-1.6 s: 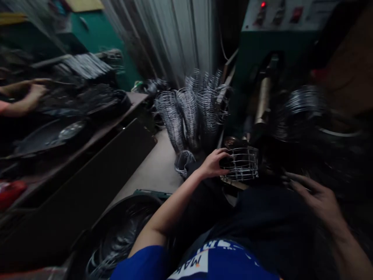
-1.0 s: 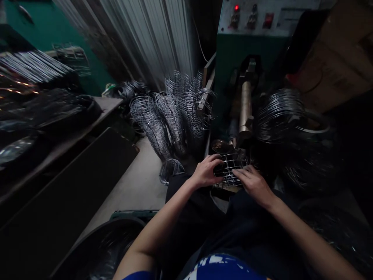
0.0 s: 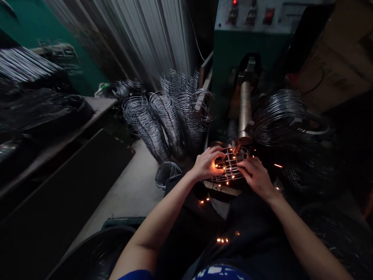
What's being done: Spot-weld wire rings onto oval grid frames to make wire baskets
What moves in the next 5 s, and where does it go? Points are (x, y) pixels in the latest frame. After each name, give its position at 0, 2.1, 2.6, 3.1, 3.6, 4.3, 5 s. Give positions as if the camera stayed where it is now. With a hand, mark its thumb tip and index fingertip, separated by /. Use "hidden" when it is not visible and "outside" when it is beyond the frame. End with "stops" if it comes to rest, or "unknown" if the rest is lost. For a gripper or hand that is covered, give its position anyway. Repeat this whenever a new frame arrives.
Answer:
oval wire basket: (231, 165) (224, 173) (229, 175) (223, 173) (231, 173) (240, 171) (236, 164)
left hand: (224, 170)/(225, 156) (209, 177)/(204, 162) (224, 184)/(219, 166) (221, 184)/(217, 166) (227, 182)/(224, 167) (229, 181)/(223, 167) (227, 173)/(224, 159)

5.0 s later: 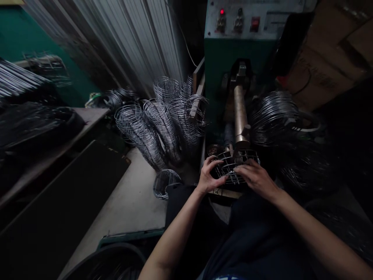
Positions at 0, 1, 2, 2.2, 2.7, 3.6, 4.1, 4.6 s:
oval wire basket: (235, 167) (232, 157) (232, 174) (233, 172) (233, 168) (227, 158) (228, 170) (229, 172)
bunch of short wire pieces: hidden (257, 186) hidden hidden hidden (260, 175) (260, 187) (249, 181)
left hand: (227, 177)/(222, 163) (224, 170)/(212, 147) (230, 183)/(225, 159) (231, 179)/(225, 156) (231, 173)/(226, 153) (225, 169)/(213, 142) (216, 178)/(213, 155) (221, 181)/(222, 159)
right hand: (242, 173)/(232, 172) (253, 187)/(250, 182) (242, 184)/(230, 177) (242, 180)/(232, 173) (240, 173)/(233, 169) (262, 179)/(261, 176) (255, 186)/(257, 186) (246, 183)/(240, 180)

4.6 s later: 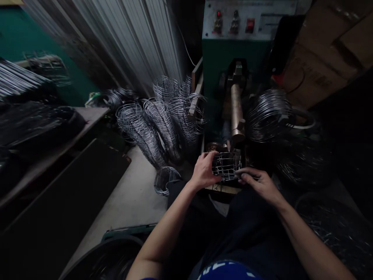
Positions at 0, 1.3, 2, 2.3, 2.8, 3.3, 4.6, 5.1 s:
oval wire basket: (226, 166) (227, 158) (223, 152) (220, 152) (224, 165) (231, 164) (232, 153) (228, 152)
bunch of short wire pieces: (244, 173) hidden (252, 175) (244, 174) hidden hidden hidden hidden
left hand: (219, 175)/(219, 154) (223, 161)/(220, 142) (217, 162)/(209, 136) (210, 162)/(200, 142) (217, 173)/(213, 160) (224, 173)/(223, 160) (224, 155)/(222, 145) (221, 165)/(208, 146)
right hand: (241, 174)/(236, 173) (234, 158)/(233, 159) (245, 177)/(250, 172) (241, 177)/(240, 172) (225, 170)/(221, 170) (235, 172)/(227, 167) (257, 170)/(257, 164) (303, 237)/(306, 239)

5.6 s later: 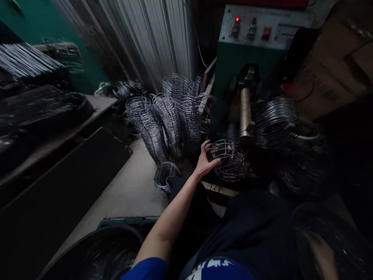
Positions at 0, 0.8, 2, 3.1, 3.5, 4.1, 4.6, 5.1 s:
oval wire basket: (226, 159) (233, 167) (232, 159) (229, 155) (230, 154) (230, 154) (232, 155) (164, 177)
left hand: (221, 161)/(210, 142) (231, 177)/(225, 149) (233, 162)/(224, 137) (215, 141)/(215, 142) (222, 138)/(219, 144) (216, 138)/(215, 137) (236, 167)/(224, 156) (172, 164)/(161, 155)

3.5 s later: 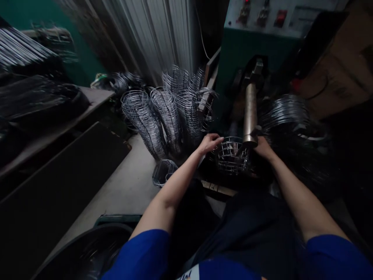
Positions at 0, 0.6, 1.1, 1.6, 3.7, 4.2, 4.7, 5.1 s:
oval wire basket: (232, 156) (232, 156) (235, 157) (160, 178) (168, 177) stops
oval wire grid frame: hidden hidden hidden (235, 162) (231, 223) (231, 223) (231, 223) (232, 219)
thin wire ring: hidden hidden hidden hidden hidden hidden (289, 130) (275, 159)
thin wire ring: hidden hidden hidden hidden hidden (174, 216) (209, 198) (210, 201)
left hand: (224, 139)/(220, 144) (217, 139)/(217, 137) (238, 170)/(225, 157) (170, 163)/(159, 154) unknown
right hand: (246, 142)/(248, 146) (251, 143)/(251, 148) (256, 154)/(256, 156) (251, 155)/(255, 155) (297, 180)/(295, 173) (295, 121)/(290, 120) (303, 125)/(291, 125) (296, 161)/(288, 156)

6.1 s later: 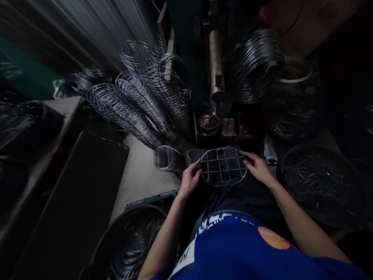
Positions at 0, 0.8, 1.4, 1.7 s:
thin wire ring: (199, 161) (183, 145) (224, 166) (223, 166)
left hand: (201, 169)/(200, 159) (162, 159)/(162, 145) (201, 166)/(202, 157) (200, 168)/(202, 157)
right hand: (244, 161)/(239, 152) (247, 150)/(244, 137) (244, 153)/(237, 149) (245, 157)/(238, 150)

